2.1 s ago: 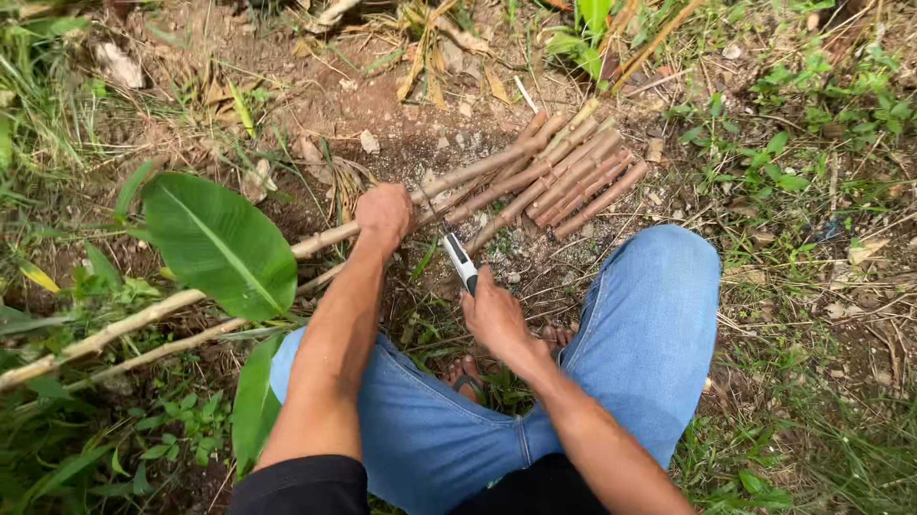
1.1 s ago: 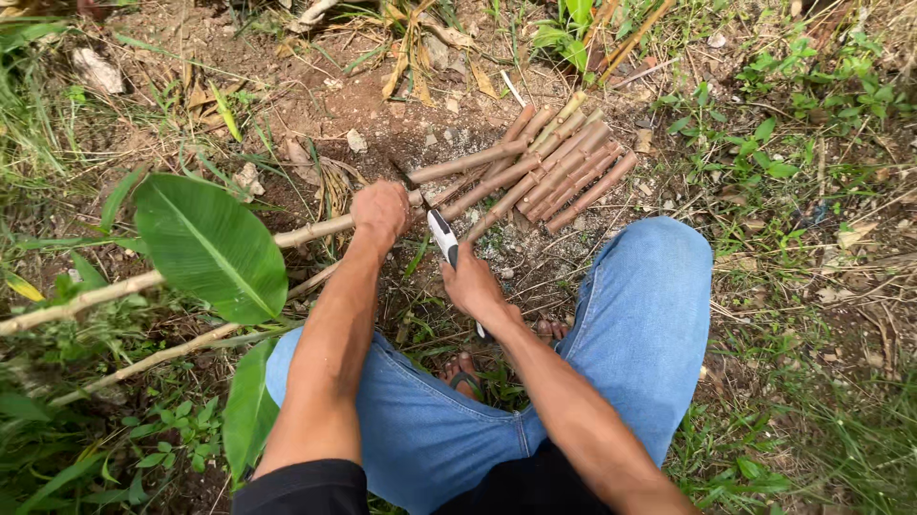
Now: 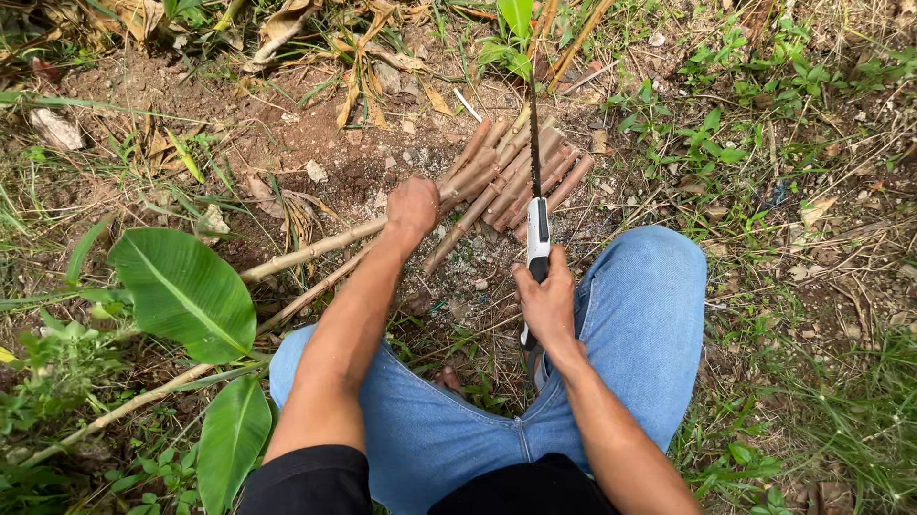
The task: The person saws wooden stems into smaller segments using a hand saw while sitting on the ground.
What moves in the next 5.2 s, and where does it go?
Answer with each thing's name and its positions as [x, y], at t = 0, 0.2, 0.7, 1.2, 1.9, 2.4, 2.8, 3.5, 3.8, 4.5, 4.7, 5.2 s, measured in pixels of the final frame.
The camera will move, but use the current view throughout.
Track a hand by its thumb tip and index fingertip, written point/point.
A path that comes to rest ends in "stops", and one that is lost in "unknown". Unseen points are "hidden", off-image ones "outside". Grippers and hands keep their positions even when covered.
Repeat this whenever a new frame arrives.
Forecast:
folding hand saw with white and black handle: [537, 219] [540, 219] [443, 228] [464, 198] [571, 219] [462, 283] [455, 291] [455, 292] [456, 291] [455, 291] [456, 288] [452, 282]
pale wooden stem with a pointed end: [312, 252] [317, 267] [329, 273] [350, 238] [311, 273] [312, 276] [307, 277] [307, 271] [305, 270] [306, 273] [306, 271] [293, 257]
left hand: [425, 204]/[427, 214] [418, 209]/[419, 218] [475, 204]/[438, 187] [396, 221]/[381, 229] [405, 216]/[393, 220] [400, 211]/[392, 229] [382, 230]/[378, 217] [394, 219]/[380, 233] [394, 215]/[382, 229] [390, 220]/[387, 238] [392, 223]/[385, 238] [371, 226]/[363, 230]
right hand: [521, 269]/[530, 260] [521, 270]/[530, 261] [387, 247]/[413, 246] [421, 203]/[440, 204] [530, 257]/[544, 247] [479, 325]/[483, 289] [472, 324]/[472, 285] [471, 330]/[472, 289] [473, 329]/[474, 289] [474, 324]/[474, 289] [473, 326]/[476, 291] [470, 322]/[472, 285]

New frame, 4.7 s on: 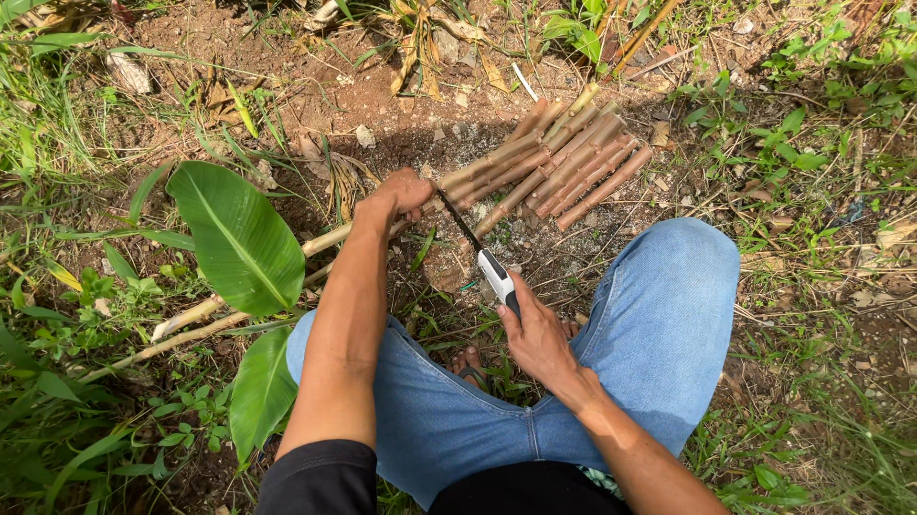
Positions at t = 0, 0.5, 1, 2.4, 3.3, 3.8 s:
folding hand saw with white and black handle: [491, 267] [489, 260] [462, 231] [462, 223] [452, 194] [457, 245]
pale wooden stem with a pointed end: [344, 233] [334, 218] [327, 213] [354, 222] [325, 200] [315, 222]
left hand: [432, 195]/[424, 209] [412, 195]/[404, 198] [403, 196]/[402, 201] [424, 201]/[424, 201] [416, 202]/[415, 210] [395, 202]/[397, 208]
right hand: [504, 307]/[511, 272] [502, 303]/[508, 265] [475, 282]/[481, 249] [472, 269]/[479, 243] [467, 262]/[480, 243] [469, 287]/[476, 278]

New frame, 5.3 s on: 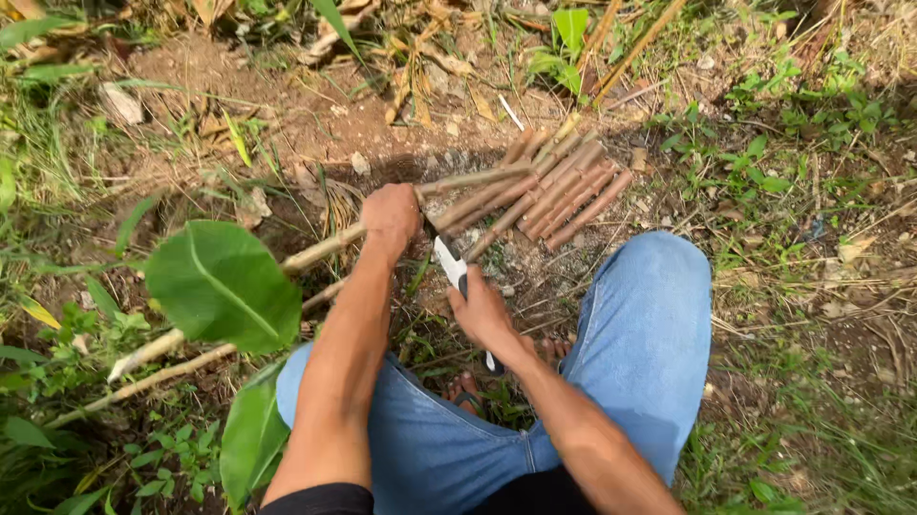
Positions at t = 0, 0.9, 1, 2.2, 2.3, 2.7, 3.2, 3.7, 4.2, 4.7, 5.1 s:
folding hand saw with white and black handle: [449, 260] [651, 204] [654, 204] [517, 208] [518, 206] [514, 202] [523, 209] [524, 185] [593, 206] [574, 215] [499, 271]
pale wooden stem with a pointed end: [322, 249] [355, 200] [358, 199] [418, 217] [419, 215] [425, 211] [436, 204] [465, 189] [477, 193] [461, 203] [443, 215]
left hand: [397, 200]/[398, 205] [444, 162]/[443, 167] [444, 159]/[444, 164] [450, 199]/[452, 207] [450, 203]/[455, 213] [458, 198]/[459, 208] [470, 190]/[470, 160] [528, 171]/[514, 135] [422, 236]/[415, 258] [423, 233]/[419, 251] [419, 230]/[419, 235]
right hand: [446, 276]/[462, 260] [622, 254]/[632, 250] [626, 251]/[635, 250] [484, 230]/[498, 225] [483, 227]/[498, 220] [476, 219]/[504, 209] [491, 226]/[507, 222] [477, 190]/[501, 196] [553, 209]/[573, 210] [553, 236]/[564, 232] [510, 305]/[514, 268]

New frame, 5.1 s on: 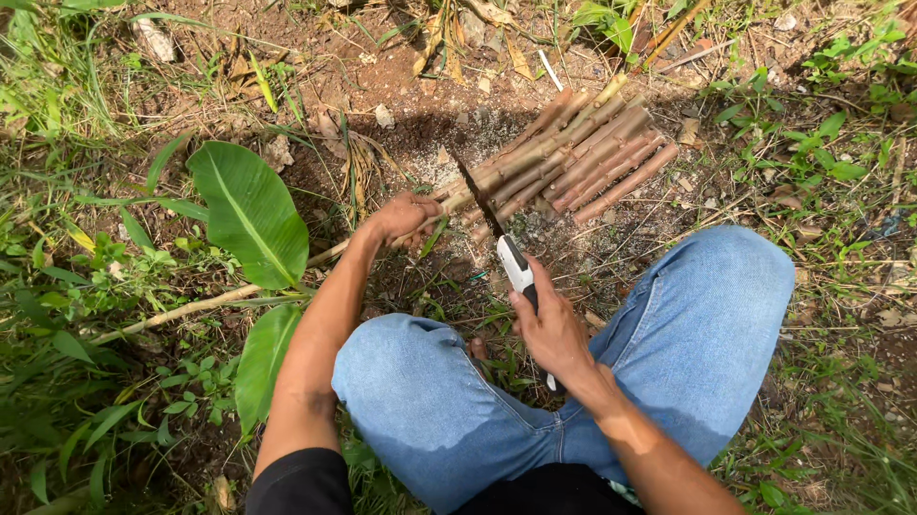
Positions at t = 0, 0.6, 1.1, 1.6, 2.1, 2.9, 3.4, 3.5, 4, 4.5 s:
folding hand saw with white and black handle: [512, 257] [506, 267] [504, 272] [500, 247] [484, 221] [478, 240] [455, 216] [472, 240] [447, 223] [413, 199]
pale wooden stem with a pointed end: [466, 195] [451, 204] [446, 204] [431, 190] [420, 175] [405, 180] [407, 185] [403, 173] [404, 189] [368, 176]
left hand: [439, 209]/[440, 214] [444, 208]/[437, 217] [448, 200]/[442, 218] [442, 169]/[423, 200] [439, 169]/[411, 189] [399, 181]/[392, 190] [389, 179]/[392, 188] [391, 179]/[393, 187] [376, 177]/[377, 184] [368, 188]/[369, 196]
right hand: [519, 294]/[528, 256] [518, 298]/[523, 270] [515, 300]/[518, 272] [511, 275]/[514, 248] [492, 246]/[496, 224] [483, 269]/[488, 255] [462, 245]/[464, 235] [475, 268]/[478, 253] [454, 246]/[459, 231] [425, 251]/[434, 240]

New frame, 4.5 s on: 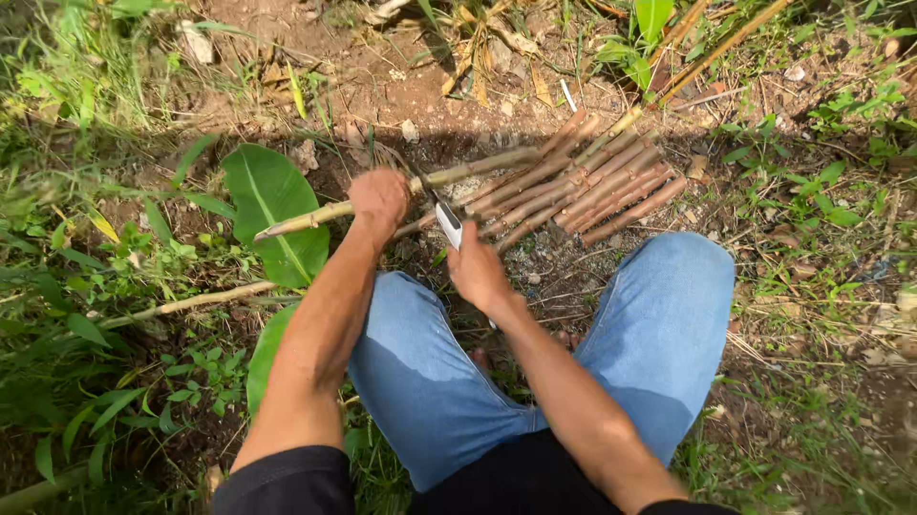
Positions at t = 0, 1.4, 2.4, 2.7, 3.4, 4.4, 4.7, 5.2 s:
folding hand saw with white and black handle: [447, 222] [629, 222] [576, 218] [583, 217] [624, 248] [591, 245] [528, 208] [480, 177]
pale wooden stem with a pointed end: [397, 193] [410, 200] [516, 215] [510, 239] [515, 206] [490, 204] [446, 169] [389, 228]
left hand: [396, 204]/[396, 212] [451, 200]/[449, 199] [562, 174]/[559, 181] [570, 183]/[556, 171] [525, 185]/[523, 187] [505, 199]/[502, 195] [479, 190]/[459, 188] [417, 248]/[418, 223]
right hand: [455, 271]/[462, 261] [595, 236]/[609, 242] [532, 229]/[546, 216] [531, 224]/[551, 219] [579, 245]/[601, 250] [567, 275]/[573, 263] [499, 230]/[511, 216] [455, 214]/[470, 195]

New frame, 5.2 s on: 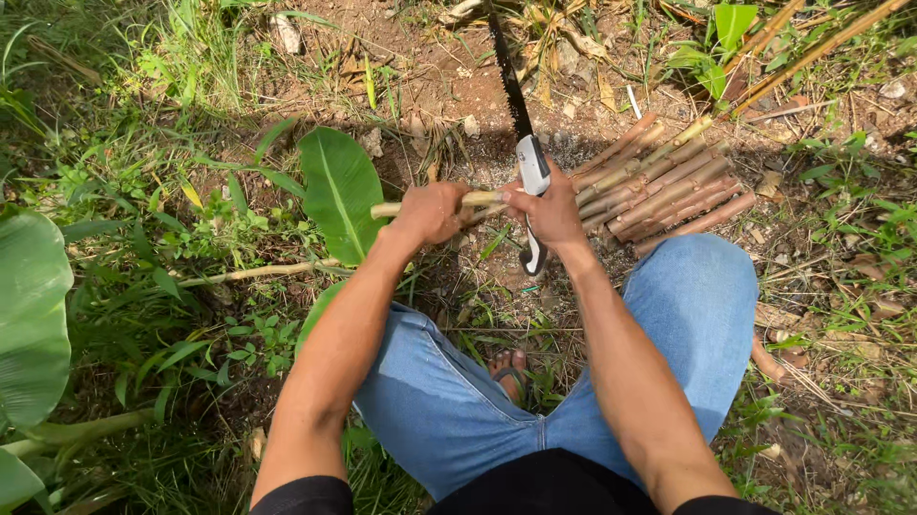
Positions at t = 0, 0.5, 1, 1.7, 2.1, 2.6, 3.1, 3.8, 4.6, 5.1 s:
folding hand saw with white and black handle: [532, 160] [504, 264] [491, 259] [490, 256] [475, 238] [478, 251] [482, 247] [476, 239] [453, 198] [812, 187]
pale wooden stem with a pointed end: [437, 205] [407, 208] [414, 204] [412, 207] [413, 208] [419, 212] [420, 199] [413, 192] [341, 174] [540, 133]
left hand: [461, 228]/[465, 204] [429, 198]/[429, 197] [429, 200]/[426, 208] [427, 204]/[426, 212] [430, 206]/[428, 212] [431, 210]/[427, 217] [433, 201]/[430, 207] [426, 192]/[421, 204] [380, 181]/[380, 191] [525, 109]/[524, 122]
right hand: [502, 194]/[519, 178] [499, 289]/[510, 270] [489, 278]/[497, 267] [485, 274]/[494, 264] [477, 265]/[487, 253] [479, 270]/[485, 257] [482, 277]/[489, 261] [477, 265]/[483, 253] [453, 250]/[472, 228] [750, 212]/[773, 204]

